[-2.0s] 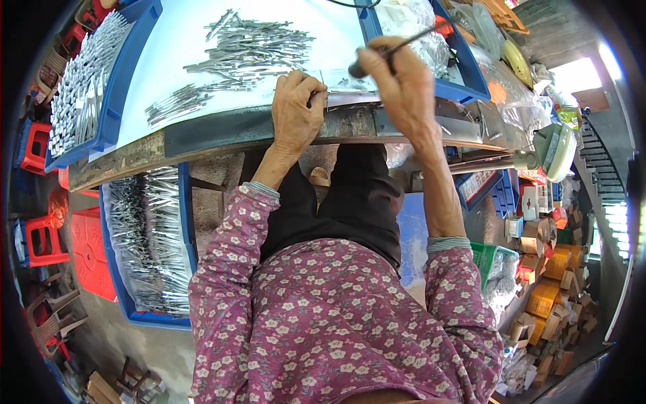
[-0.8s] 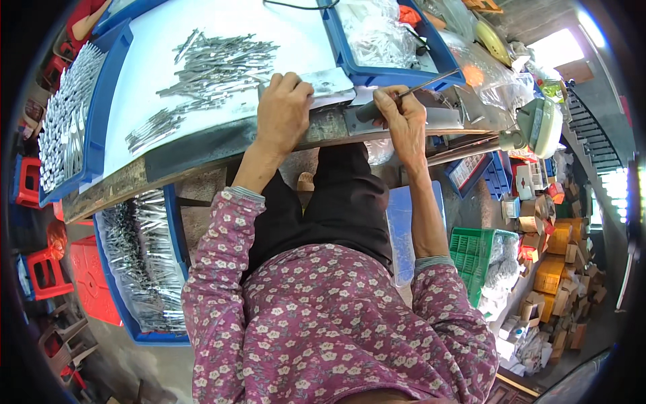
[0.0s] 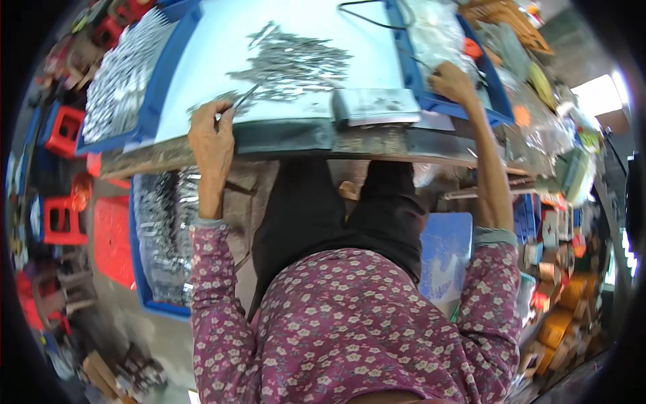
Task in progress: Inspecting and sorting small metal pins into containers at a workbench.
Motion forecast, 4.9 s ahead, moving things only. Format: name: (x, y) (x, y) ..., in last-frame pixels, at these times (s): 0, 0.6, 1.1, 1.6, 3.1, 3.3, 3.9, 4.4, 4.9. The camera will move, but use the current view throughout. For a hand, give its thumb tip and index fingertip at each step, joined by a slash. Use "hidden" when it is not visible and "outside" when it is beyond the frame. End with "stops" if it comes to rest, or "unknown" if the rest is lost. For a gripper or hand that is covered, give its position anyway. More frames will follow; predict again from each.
dark-handled metal file: (432, 69) (432, 68) (433, 68) (440, 69) (472, 71) (463, 74) (404, 109) (373, 162) (378, 173)
slim metal pin: (240, 102) (209, 110) hidden hidden hidden hidden hidden hidden hidden
slim metal pin: hidden hidden hidden hidden (316, 97) (360, 129) (379, 143) (354, 140) (359, 145)
small shiny metal clip: hidden hidden hidden hidden (452, 79) (438, 87) (386, 124) (364, 144) (365, 146)
left hand: (230, 111)/(227, 106) (207, 121)/(207, 117) (224, 110)/(226, 102) (266, 100)/(269, 89) (304, 100)/(305, 95) (337, 128)/(339, 122) (352, 138)/(361, 129) (355, 146)/(363, 126) (356, 148)/(368, 131)
right hand: (431, 79)/(438, 81) (435, 79)/(441, 84) (434, 80)/(440, 85) (437, 80)/(445, 87) (454, 80)/(458, 81) (441, 85)/(442, 82) (398, 126)/(397, 113) (385, 161)/(380, 145) (391, 168)/(381, 151)

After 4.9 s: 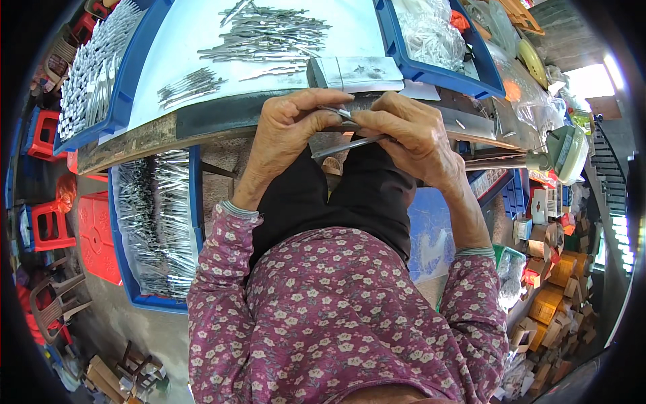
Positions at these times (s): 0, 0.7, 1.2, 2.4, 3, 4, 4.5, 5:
dark-handled metal file: (360, 142) (384, 50) (392, 40) (464, 58) (412, 41) (433, 29) (427, 41) (411, 57)
slim metal pin: (338, 113) (357, 78) (352, 79) (371, 76) (280, 77) (189, 93) hidden hidden
left hand: (335, 117)/(347, 97) (338, 77)/(333, 75) (340, 81)/(336, 79) (353, 77)/(354, 71) (272, 82)/(269, 79) (186, 98)/(185, 93) (250, 79)/(249, 74) (248, 80)/(247, 75)
right hand: (374, 138)/(362, 118) (377, 63)/(370, 55) (367, 53)/(376, 48) (442, 54)/(445, 59) (427, 54)/(418, 45) (429, 38)/(431, 32) (403, 49)/(404, 38) (393, 71)/(399, 75)

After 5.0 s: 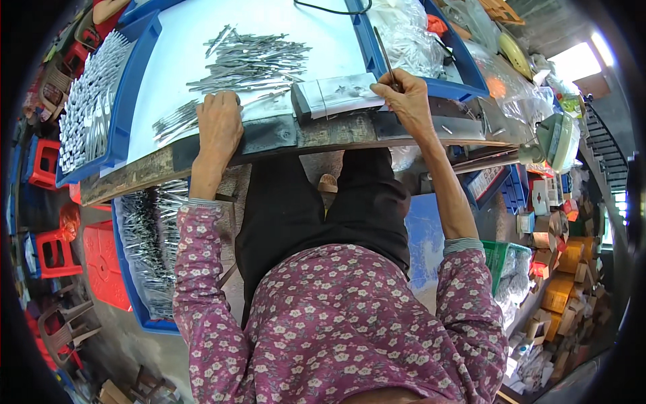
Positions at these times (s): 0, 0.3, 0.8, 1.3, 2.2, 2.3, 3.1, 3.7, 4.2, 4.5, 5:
dark-handled metal file: (390, 70) (391, 84) (371, 69) (353, 74) (325, 156) (325, 157) (355, 74) (379, 53) (411, 45) (392, 64) (434, 51)
slim metal pin: (254, 100) (252, 99) (270, 110) (303, 137) (311, 135) (311, 135) (339, 96) (339, 97) (340, 96) (339, 98) (355, 92)
left hand: (236, 108)/(235, 104) (238, 96)/(237, 89) (245, 106)/(246, 101) (277, 116)/(281, 121) (299, 119)/(306, 125) (299, 119)/(306, 125) (324, 99)/(322, 99) (324, 102)/(321, 101) (324, 102)/(322, 100) (323, 102)/(321, 100) (341, 99)/(341, 94)
right hand: (373, 86)/(380, 89) (378, 101)/(379, 101) (372, 89)/(374, 84) (346, 100)/(352, 94) (341, 150)/(331, 139) (341, 149)/(331, 139) (357, 85)/(352, 77) (347, 66)/(360, 59) (378, 46)/(385, 48) (366, 72)/(379, 72) (424, 58)/(421, 52)

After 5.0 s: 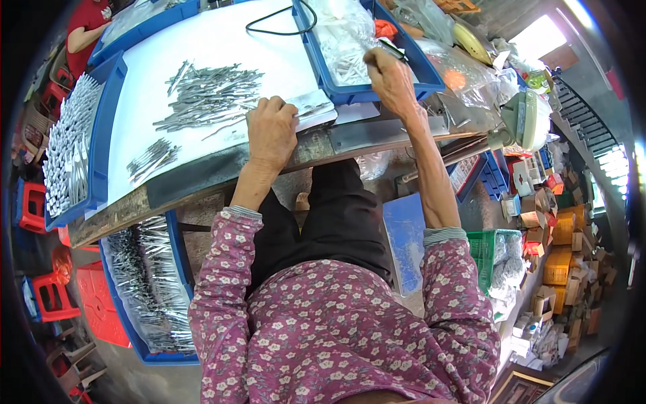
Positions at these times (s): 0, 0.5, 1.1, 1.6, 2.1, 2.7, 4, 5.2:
dark-handled metal file: (382, 56) (355, 64) (359, 60) (362, 57) (326, 87) (317, 113) (289, 190) (299, 193)
slim metal pin: (308, 110) (265, 120) (155, 165) (151, 158) hidden hidden hidden hidden
slim metal pin: hidden hidden hidden hidden hidden (225, 128) (260, 149) (270, 154)
small shiny metal clip: hidden hidden hidden hidden (297, 104) (291, 135) (268, 148) (275, 155)
left hand: (296, 119)/(295, 114) (254, 128)/(253, 126) (151, 172)/(150, 170) (142, 162)/(142, 159) (181, 141)/(182, 134) (213, 135)/(210, 131) (245, 146)/(249, 142) (262, 149)/(267, 146)
right hand: (372, 65)/(369, 59) (366, 73)/(366, 69) (364, 67)/(371, 64) (366, 63)/(373, 60) (303, 110)/(299, 104) (296, 132)/(290, 115) (298, 168)/(279, 150) (305, 170)/(286, 156)

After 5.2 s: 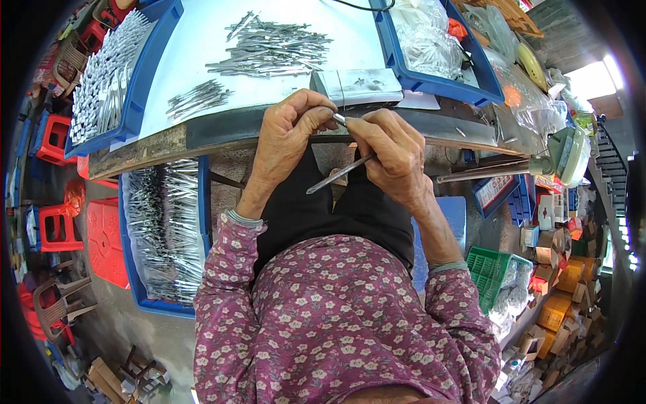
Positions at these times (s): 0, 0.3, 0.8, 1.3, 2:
dark-handled metal file: (356, 164) (358, 149) (371, 68) (382, 57) (442, 50)
slim metal pin: (335, 117) (334, 114) (355, 89) stops
left hand: (329, 110)/(333, 109) (327, 107)/(330, 105) (338, 88)/(336, 85) (340, 91)/(339, 88) (339, 91)/(338, 90)
right hand: (366, 142)/(354, 122) (374, 141)/(354, 121) (377, 79)/(368, 69) (360, 71)/(368, 59) (391, 52)/(401, 51)

